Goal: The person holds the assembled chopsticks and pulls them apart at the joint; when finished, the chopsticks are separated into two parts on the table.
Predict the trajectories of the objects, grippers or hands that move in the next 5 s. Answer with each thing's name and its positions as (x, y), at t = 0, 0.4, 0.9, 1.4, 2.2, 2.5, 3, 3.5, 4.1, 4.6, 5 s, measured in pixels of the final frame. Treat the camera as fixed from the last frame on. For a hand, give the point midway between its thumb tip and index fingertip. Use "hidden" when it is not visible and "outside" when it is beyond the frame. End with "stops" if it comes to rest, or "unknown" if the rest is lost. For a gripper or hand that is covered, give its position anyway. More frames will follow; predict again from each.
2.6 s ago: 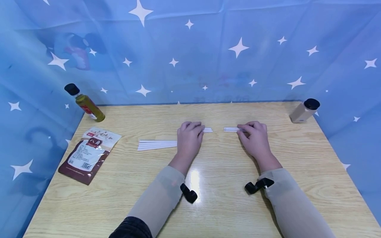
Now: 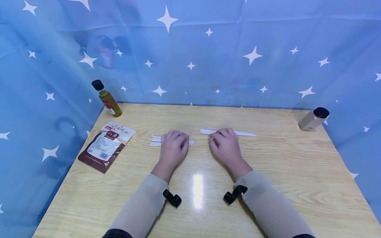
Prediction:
thin white chopstick: (173, 138) (173, 138) (173, 138) (177, 139) (178, 140) (178, 139) (179, 136) (180, 137) (183, 138) (186, 138) (189, 139)
left hand: (193, 139) (184, 138) (171, 136) (174, 138) (173, 139) (174, 139) (174, 137) (174, 137) (177, 138) (181, 139) (185, 139)
right hand: (214, 138) (201, 138) (192, 140) (192, 140) (194, 141) (194, 141) (193, 139) (194, 138) (196, 139) (200, 140) (203, 140)

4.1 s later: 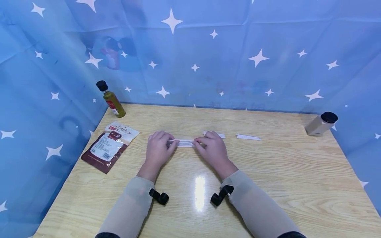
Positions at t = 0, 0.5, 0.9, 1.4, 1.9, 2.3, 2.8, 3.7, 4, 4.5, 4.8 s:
thin white chopstick: (185, 140) (188, 140) (192, 141) (198, 142) (212, 143) (220, 144) (235, 145) stops
left hand: (180, 140) (184, 141) (187, 141) (193, 141) (207, 143) (215, 144) (229, 144) (230, 142) stops
right hand: (198, 142) (202, 142) (206, 143) (212, 144) (227, 146) (235, 147) (249, 147) stops

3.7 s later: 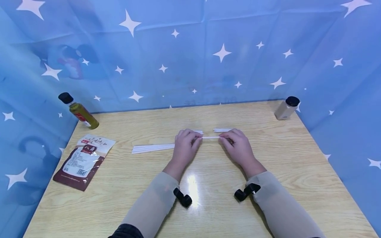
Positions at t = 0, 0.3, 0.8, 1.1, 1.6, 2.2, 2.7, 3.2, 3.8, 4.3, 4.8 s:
thin white chopstick: (210, 138) (210, 137) (211, 137) (211, 137) (213, 138) (213, 138) (213, 138) (214, 139) (210, 144) (210, 144) (201, 141)
left hand: (207, 137) (207, 137) (207, 136) (207, 137) (208, 138) (209, 139) (208, 138) (209, 139) (214, 146) (214, 146) (210, 142)
right hand: (224, 137) (225, 137) (225, 138) (226, 138) (228, 139) (229, 139) (229, 138) (230, 139) (215, 145) (216, 145) (221, 140)

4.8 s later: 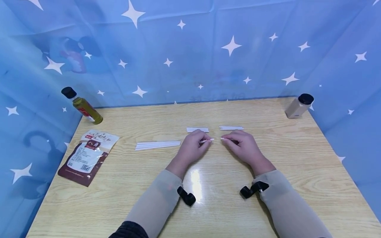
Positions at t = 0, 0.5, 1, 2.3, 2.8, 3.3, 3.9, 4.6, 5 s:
thin white chopstick: (207, 140) (206, 134) (206, 134) (205, 133) (205, 132) (198, 134) stops
short white stick piece: (227, 139) (232, 132) (230, 131) (230, 131) (230, 130) (230, 131) (228, 131) (232, 131) (232, 131)
left hand: (215, 141) (211, 135) (211, 133) (210, 132) (209, 130) (206, 133) (200, 135) (189, 138) (181, 138)
right hand: (227, 139) (235, 131) (233, 132) (232, 131) (233, 130) (231, 130) (228, 130) (212, 130) (201, 133)

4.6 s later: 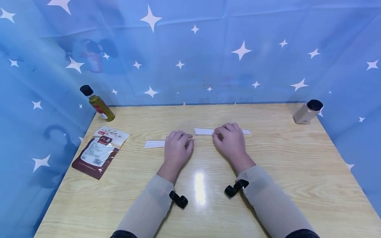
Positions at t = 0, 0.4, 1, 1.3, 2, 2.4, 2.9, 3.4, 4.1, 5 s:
thin white chopstick: (161, 141) (161, 141) (161, 141) (161, 141) (161, 141) (171, 140) (173, 140) (177, 137) (177, 140) (179, 142)
left hand: (197, 138) (189, 138) (175, 138) (175, 137) (173, 137) (173, 138) (175, 139) (177, 138) (180, 139) (181, 139)
right hand: (219, 132) (209, 134) (195, 137) (192, 139) (192, 140) (192, 140) (194, 140) (196, 137) (192, 139) (199, 140)

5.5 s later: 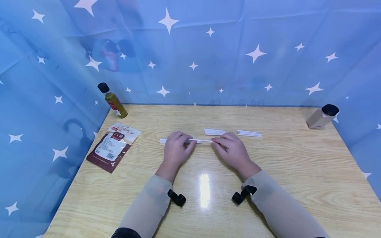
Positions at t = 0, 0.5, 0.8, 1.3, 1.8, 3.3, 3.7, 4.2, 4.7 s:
thin white chopstick: (202, 140) (214, 142) (221, 143) (235, 143) stops
left hand: (198, 140) (211, 142) (220, 143) (233, 142) (235, 140) (234, 142) stops
right hand: (217, 143) (230, 144) (238, 145) (250, 146) stops

